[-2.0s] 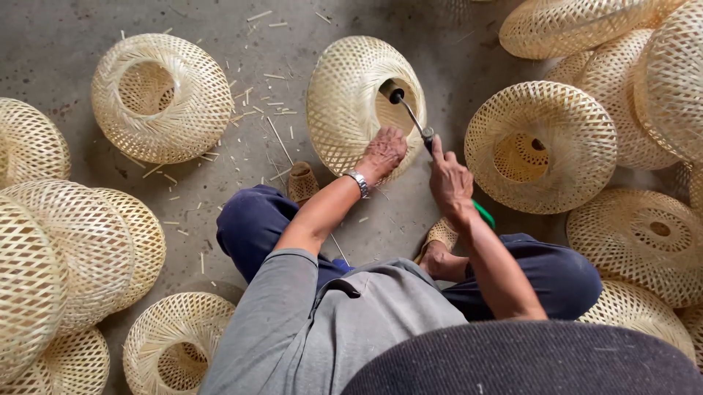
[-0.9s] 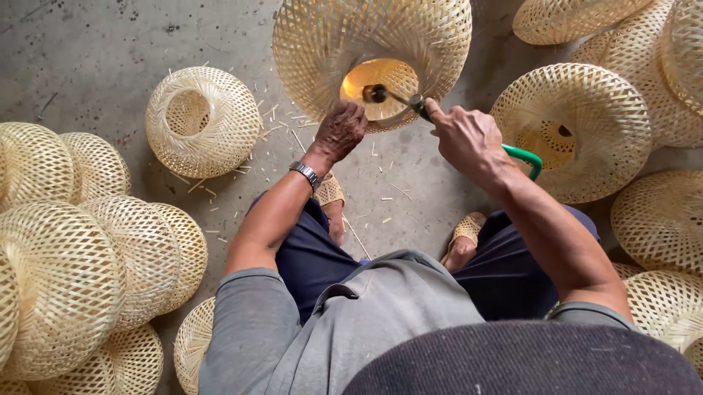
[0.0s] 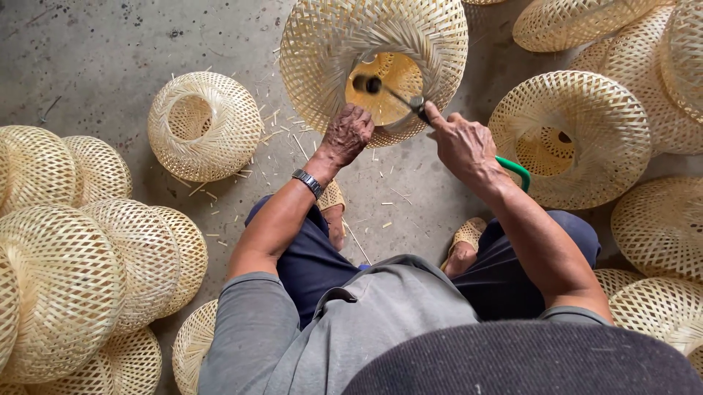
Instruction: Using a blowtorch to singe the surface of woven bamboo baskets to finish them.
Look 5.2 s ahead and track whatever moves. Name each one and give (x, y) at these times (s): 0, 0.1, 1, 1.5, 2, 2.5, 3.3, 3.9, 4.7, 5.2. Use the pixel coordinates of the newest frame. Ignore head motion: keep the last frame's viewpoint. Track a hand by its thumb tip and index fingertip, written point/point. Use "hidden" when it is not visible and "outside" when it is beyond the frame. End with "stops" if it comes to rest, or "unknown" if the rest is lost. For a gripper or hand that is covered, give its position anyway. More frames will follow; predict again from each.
blowtorch with green hose: (417, 108) (422, 95) (420, 127) (425, 97) (423, 99) (404, 102) (401, 89) (415, 96) (441, 100) (432, 84)
round woven bamboo basket: (373, 60) (375, 61) (397, 66) (415, 55) (375, 84) (340, 117) (338, 79) (352, 70) (411, 51) (389, 57)
left hand: (365, 129)/(365, 124) (365, 129)/(366, 124) (369, 135)/(369, 130) (378, 136)/(378, 133) (390, 147)/(385, 130) (397, 143)/(387, 125) (374, 140)/(369, 136) (377, 141)/(372, 136) (392, 138)/(399, 125) (391, 141)/(400, 127)
right hand: (439, 131)/(431, 102) (442, 127)/(433, 96) (441, 145)/(433, 118) (433, 127)/(437, 93) (430, 130)/(434, 94) (441, 129)/(418, 102) (418, 101)/(413, 79) (436, 106)/(426, 89) (458, 122)/(447, 98) (451, 117)/(448, 82)

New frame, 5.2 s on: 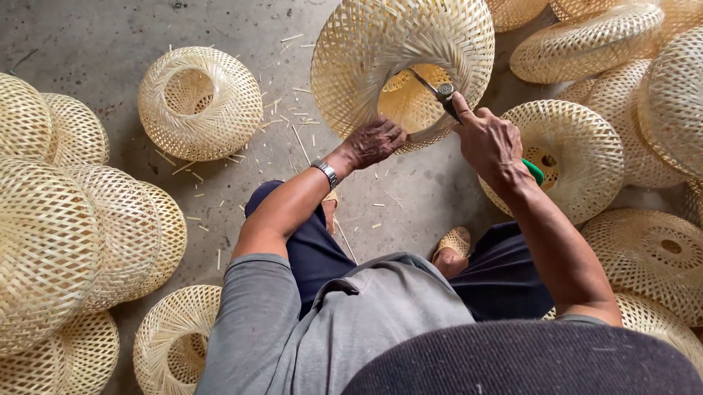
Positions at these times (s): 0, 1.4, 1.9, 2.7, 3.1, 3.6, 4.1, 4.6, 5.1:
blowtorch with green hose: (444, 94) (451, 83) (419, 116) (494, 136) (480, 128) (480, 131) (475, 131) (484, 125) (474, 132)
round woven bamboo basket: (402, 64) (379, 84) (359, 63) (328, 65) (299, 55) (291, 9) (280, 22) (300, 24) (280, 20)
left hand: (393, 145)/(403, 132) (405, 142)/(419, 125) (386, 140)/(382, 132) (276, 38)/(300, 26) (247, 52)/(266, 47) (214, 33)/(251, 13) (229, 41)/(240, 26) (244, 40)/(268, 25) (221, 40)/(240, 23)
right hand: (458, 128)/(458, 95) (461, 116)/(463, 84) (440, 137)/(434, 107) (505, 163)/(510, 152) (478, 156)/(493, 155) (481, 154)/(488, 152) stops

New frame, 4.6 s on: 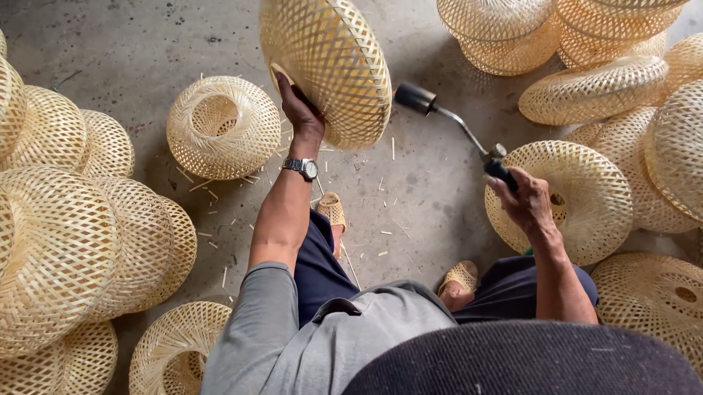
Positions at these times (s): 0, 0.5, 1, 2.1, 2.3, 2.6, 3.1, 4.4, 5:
blowtorch with green hose: (492, 159) (483, 166) (489, 162) (489, 166) (489, 166) (487, 169) (487, 169) (501, 168) (537, 132)
round woven bamboo basket: (326, 64) (309, 59) (302, 49) (322, 55) (319, 46) (323, 54) (326, 62) (342, 70) (360, 77)
left hand: (277, 74)/(298, 63) (257, 74)/(273, 61) (240, 72)/(265, 60) (266, 74)/(284, 60) (257, 66)/(288, 60) (253, 67)/(281, 89) (255, 70)/(295, 76) (273, 65)/(298, 87) (303, 72)/(312, 86)
right hand: (488, 184)/(495, 178) (485, 185)/(497, 181) (487, 185)/(490, 173) (489, 186)/(493, 178) (490, 186)/(493, 180) (487, 190)/(490, 183) (491, 186)/(492, 183) (502, 186)/(504, 184) (539, 155)/(542, 147)

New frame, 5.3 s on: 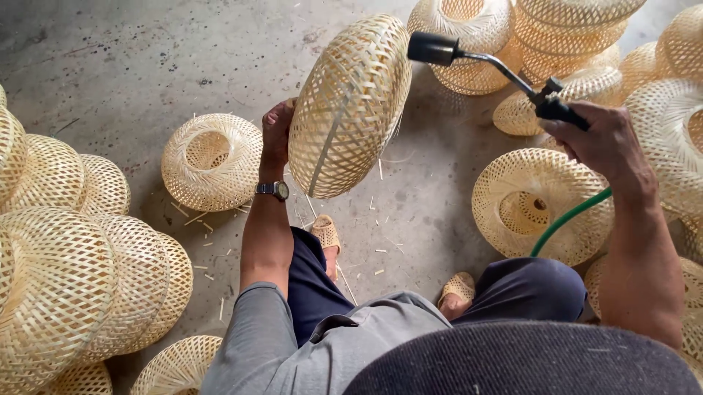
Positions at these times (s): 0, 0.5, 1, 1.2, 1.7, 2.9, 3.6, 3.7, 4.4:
blowtorch with green hose: (544, 100) (558, 93) (533, 112) (529, 122) (498, 153) (484, 157) (520, 143) (528, 136) (516, 101)
round woven bamboo basket: (349, 106) (341, 90) (314, 78) (308, 78) (288, 68) (273, 65) (292, 82) (307, 88) (339, 102)
left hand: (287, 103)/(303, 99) (267, 99)/(288, 92) (254, 95)/(276, 82) (249, 97)/(269, 81) (242, 112)/(257, 93) (247, 118)/(263, 105) (261, 111)/(278, 107) (265, 111)/(281, 108) (272, 101)/(291, 106)
right hand: (547, 125)/(553, 123) (557, 122)/(561, 121) (539, 138)/(544, 135) (533, 143)/(541, 142) (499, 173)/(504, 161) (487, 178)/(489, 167) (523, 162)/(525, 175) (532, 153)/(531, 165) (530, 125)/(526, 123)

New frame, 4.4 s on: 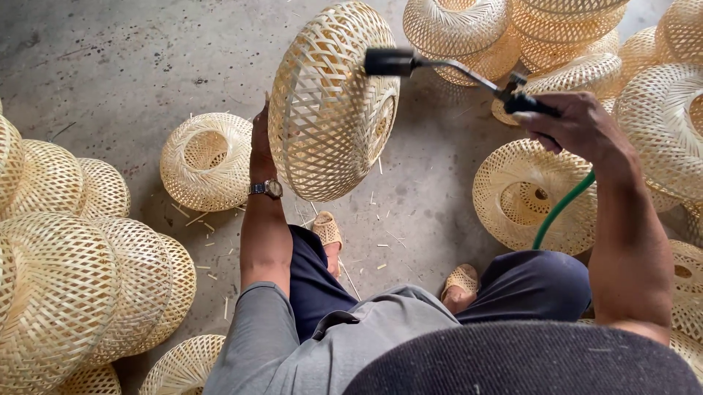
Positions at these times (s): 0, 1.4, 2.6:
blowtorch with green hose: (510, 95) (478, 139) (510, 111)
round woven bamboo basket: (334, 101) (294, 79) (317, 92)
left hand: (265, 101)/(285, 106) (241, 108)/(258, 92) (268, 101)/(285, 99)
right hand: (525, 120)/(521, 117) (490, 162)/(486, 148) (520, 128)/(525, 142)

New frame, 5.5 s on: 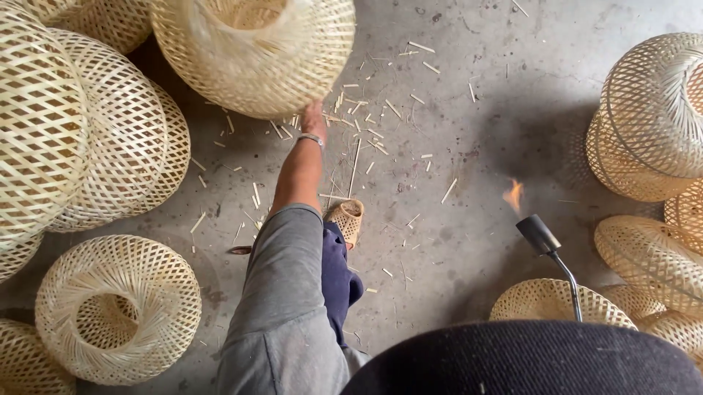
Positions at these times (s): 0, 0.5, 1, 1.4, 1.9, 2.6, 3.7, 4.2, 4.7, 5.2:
round woven bamboo basket: (253, 38) (279, 86) stops
round woven bamboo basket: hidden hidden outside outside outside outside (605, 365) outside stops
left hand: (317, 118)/(317, 104) (445, 290)/(446, 246) outside outside outside outside outside outside outside outside

